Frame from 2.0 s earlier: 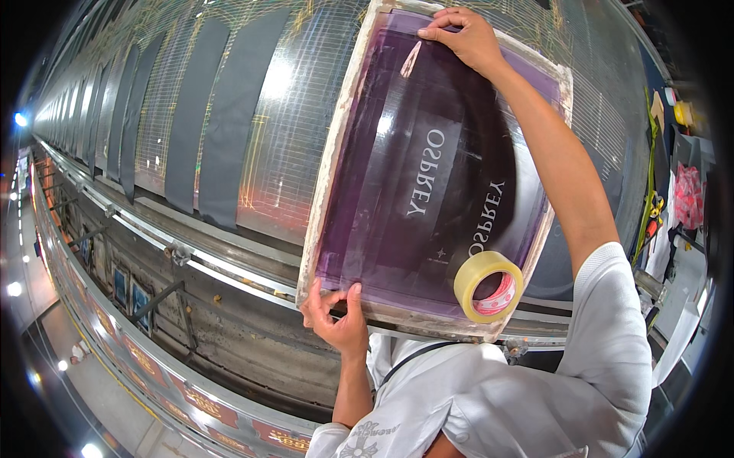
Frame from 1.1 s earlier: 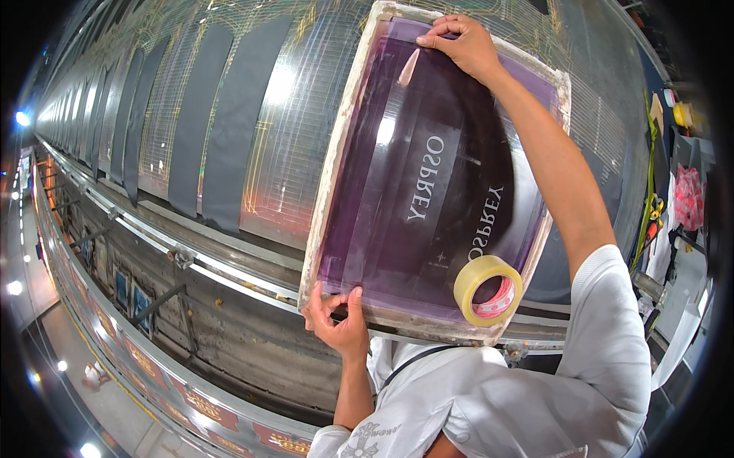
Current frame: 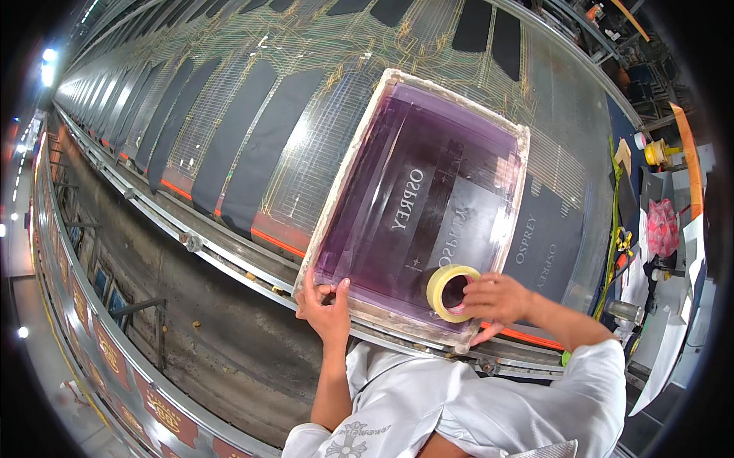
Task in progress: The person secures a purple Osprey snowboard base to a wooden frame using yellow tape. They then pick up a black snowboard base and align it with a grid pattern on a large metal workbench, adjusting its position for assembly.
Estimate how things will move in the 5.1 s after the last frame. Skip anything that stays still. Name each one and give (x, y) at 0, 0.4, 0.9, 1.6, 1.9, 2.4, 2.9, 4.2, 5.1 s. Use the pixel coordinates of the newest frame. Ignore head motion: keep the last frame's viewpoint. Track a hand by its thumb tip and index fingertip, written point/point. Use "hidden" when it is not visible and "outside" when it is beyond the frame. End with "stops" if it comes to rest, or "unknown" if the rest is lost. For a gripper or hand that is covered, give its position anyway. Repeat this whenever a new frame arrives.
roll of yellowish clear tape: (454, 293) (462, 142) (417, 93) (390, 162) (354, 242) (360, 300) (424, 333) (562, 438) (454, 295)
left hand: (345, 284)/(311, 268) (346, 282)/(310, 266) (351, 289)/(308, 274) (351, 279)/(302, 264) (332, 273)/(298, 260) (346, 332)/(310, 291) (405, 297)/(404, 292) (44, 351)/(44, 346) (199, 381)/(194, 374)
right hand: (470, 321)/(468, 306) (464, 179)/(461, 160) (426, 115)/(418, 98) (397, 191)/(386, 178) (368, 271)/(349, 263) (381, 327)/(367, 314) (421, 349)/(432, 317) outside (499, 367)/(487, 345)

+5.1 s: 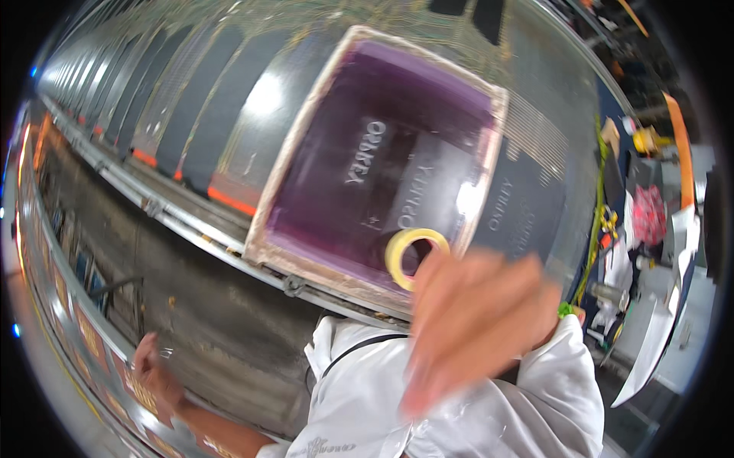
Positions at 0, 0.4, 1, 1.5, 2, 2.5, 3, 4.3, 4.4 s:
roll of yellowish clear tape: (416, 258) (416, 258) (416, 258) (416, 258) (425, 257) (387, 59) (376, 31) (287, 220) (285, 222)
left hand: (159, 350)/(154, 343) (280, 244)/(272, 247) (287, 242)/(276, 244) (288, 239)/(277, 239) (291, 233)/(274, 227) (290, 234)/(272, 228) (293, 242)/(274, 235) (241, 218)/(251, 206) (235, 214)/(246, 204)
right hand: (443, 346)/(426, 313) (385, 46)/(388, 46) (370, 62)/(375, 56) (382, 48)/(395, 27) (447, 287)/(437, 273) (383, 90)/(383, 64) (379, 56)/(377, 35) (305, 246)/(281, 231) (306, 249)/(281, 235)

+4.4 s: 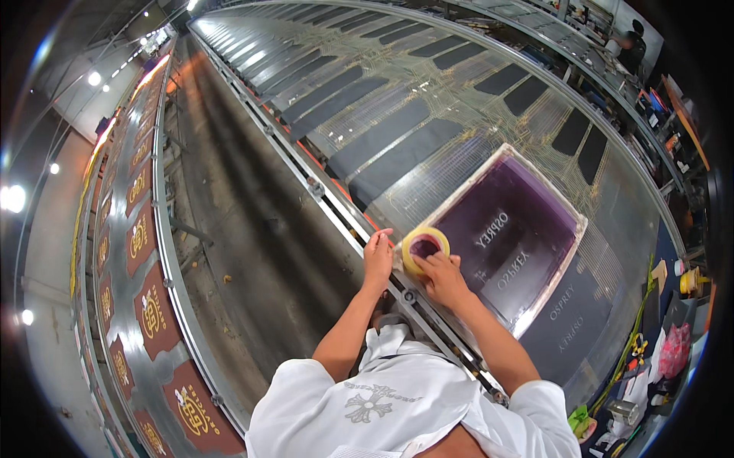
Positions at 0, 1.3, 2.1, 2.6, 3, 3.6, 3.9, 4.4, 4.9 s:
roll of yellowish clear tape: (425, 250) (486, 246) (552, 329) stops
purple printing screen with wooden frame: (500, 240) (500, 240) (499, 254) (492, 246) (490, 248) (504, 245) (560, 214) (541, 281) (548, 328)
left hand: (383, 231)/(392, 229) (439, 167)/(443, 150) (395, 243)/(388, 242) (428, 240)/(423, 243) (417, 220)/(407, 229) (411, 212)/(406, 215) (465, 190)/(462, 189) (441, 246)/(460, 243) (485, 303)/(476, 300)
right hand: (423, 279)/(414, 260) (478, 268)/(489, 254) (530, 308)/(545, 305) (519, 343)/(513, 347) (492, 438)/(495, 431) (519, 405)/(527, 383) (524, 404)/(529, 386) (526, 388)/(531, 370) (499, 378)/(501, 361)

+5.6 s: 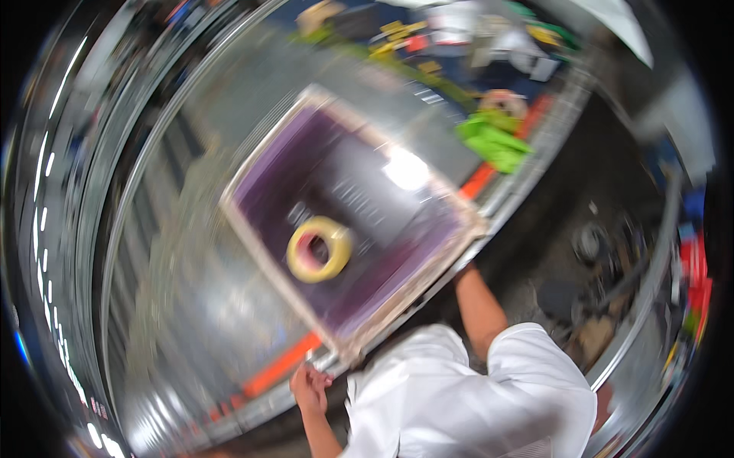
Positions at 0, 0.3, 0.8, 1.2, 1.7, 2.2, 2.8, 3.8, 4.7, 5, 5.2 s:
left hand: (300, 365)/(315, 368) (354, 380)/(360, 378) (305, 370)/(306, 358) (267, 356)/(258, 348) (272, 363)/(269, 352) (291, 412)/(296, 408) (269, 385)/(266, 376) (292, 403)/(297, 398) (239, 395)/(241, 388) stops
right hand: (433, 218)/(414, 219) (443, 217)/(426, 222) (446, 287)/(448, 293) (325, 392)/(325, 392) (278, 371)/(277, 363) (266, 376)/(280, 363) (265, 377)/(267, 368) (263, 378)/(270, 371) (253, 383)/(273, 382) (252, 381)/(269, 382) (250, 381)/(266, 380)

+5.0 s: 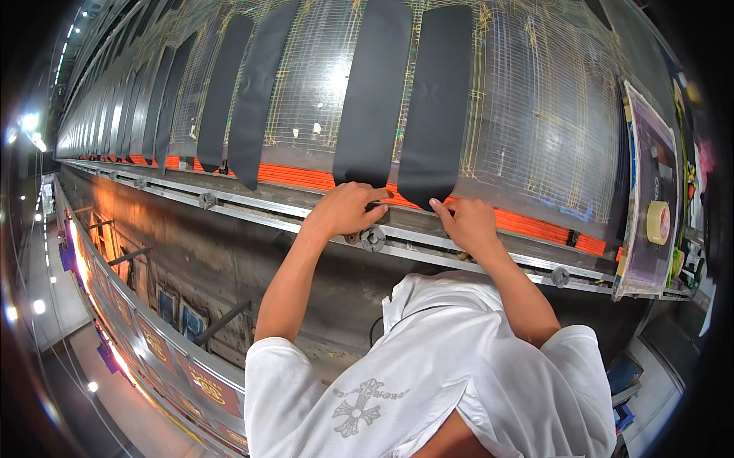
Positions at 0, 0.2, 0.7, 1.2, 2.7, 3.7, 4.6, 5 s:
left hand: (384, 205)/(385, 195) (386, 208)/(387, 196) (386, 212)/(383, 200) (378, 219)/(380, 210) (258, 174)/(263, 172) (212, 166)/(217, 164) (168, 163)/(176, 160) (146, 161)/(150, 156)
right hand: (433, 202)/(453, 223) (433, 201)/(452, 218) (434, 198)/(450, 209) (440, 203)/(454, 211) (273, 192)/(280, 181) (241, 177)/(243, 168) (181, 171)/(186, 168) (171, 174)/(174, 169)

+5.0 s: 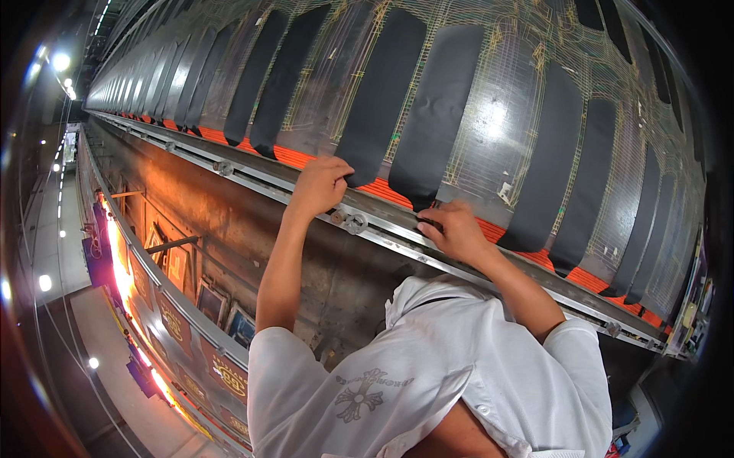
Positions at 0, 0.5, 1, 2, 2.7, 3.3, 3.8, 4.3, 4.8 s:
left hand: (342, 178)/(349, 171) (356, 183)/(354, 186) (337, 178)/(335, 173) (344, 175)/(341, 166) (394, 206)/(395, 196) (237, 187)/(239, 180) (273, 163)/(277, 143) (283, 166)/(292, 158) (283, 168)/(283, 157)
right hand: (422, 227)/(424, 219) (397, 223)/(395, 218) (407, 209)/(404, 196) (460, 227)/(467, 215) (551, 261)/(558, 257) (328, 186)/(326, 175) (305, 170)/(305, 163) (296, 179)/(302, 175) (299, 182)/(304, 176)

